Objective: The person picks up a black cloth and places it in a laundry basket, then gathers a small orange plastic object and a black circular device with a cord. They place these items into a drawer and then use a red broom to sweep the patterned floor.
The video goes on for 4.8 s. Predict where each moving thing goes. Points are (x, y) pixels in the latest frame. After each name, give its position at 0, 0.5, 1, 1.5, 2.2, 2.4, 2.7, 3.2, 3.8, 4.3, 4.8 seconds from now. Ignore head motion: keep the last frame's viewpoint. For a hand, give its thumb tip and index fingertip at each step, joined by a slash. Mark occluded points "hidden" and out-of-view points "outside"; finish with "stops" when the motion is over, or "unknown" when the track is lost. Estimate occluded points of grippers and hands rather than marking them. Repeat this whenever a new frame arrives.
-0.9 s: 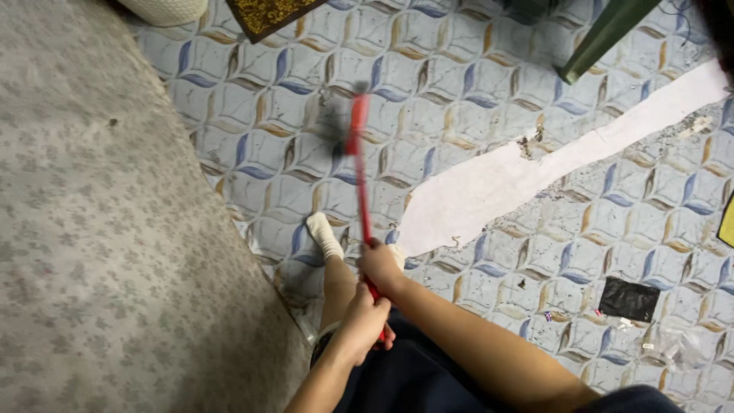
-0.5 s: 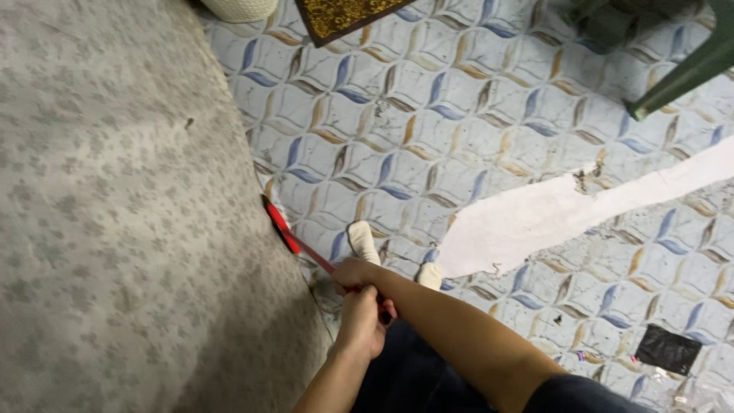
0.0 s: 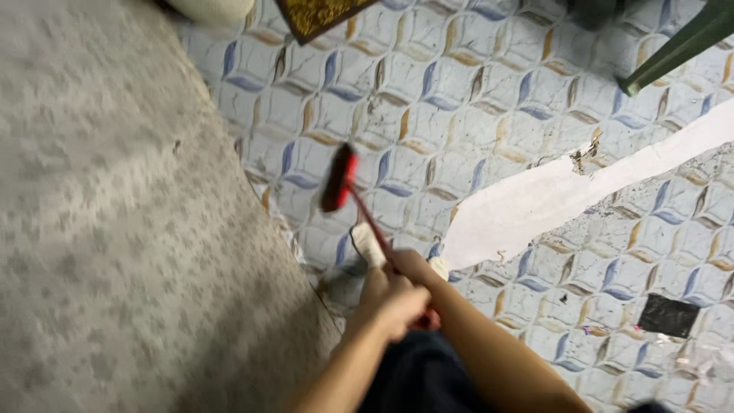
red broom: (367, 218) (389, 196) (310, 187) (420, 153) (270, 113) (335, 69) (421, 54) (247, 30) (324, 32) (204, 5) outside
left hand: (427, 293)/(422, 287) (382, 299)/(381, 286) (347, 258)/(352, 250) (381, 237)/(382, 232) (315, 151)/(325, 154) (380, 137)/(386, 145) (383, 89)/(382, 97) (303, 75)/(308, 83) (282, 41)/(295, 73) (239, 51)/(242, 59) (232, 7)/(235, 2)
right hand: (386, 257)/(387, 264) (377, 237)/(377, 239) (315, 232)/(318, 239) (389, 193)/(385, 199) (289, 167)/(295, 169) (351, 133)/(352, 142) (394, 116)/(389, 121) (272, 100)/(272, 111) (308, 62)/(304, 74) (229, 20)/(227, 33) outside

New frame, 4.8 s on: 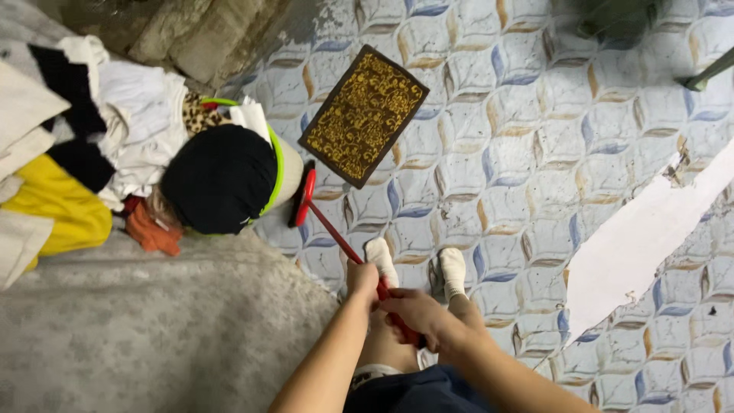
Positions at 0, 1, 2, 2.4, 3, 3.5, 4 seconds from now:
red broom: (343, 243) (552, 240) (467, 235) (599, 222) (425, 173) (425, 147) (403, 99)
left hand: (368, 269)/(363, 255) (566, 281)/(544, 258) (499, 269)/(481, 262) (611, 265)/(582, 241) (442, 204)/(432, 196) (463, 208)/(449, 192) (417, 142)/(416, 138)
right hand: (382, 303)/(378, 304) (585, 330)/(583, 323) (545, 306)/(536, 311) (633, 303)/(637, 309) (472, 246)/(475, 251) (476, 208)/(471, 212) (397, 183)/(406, 187)

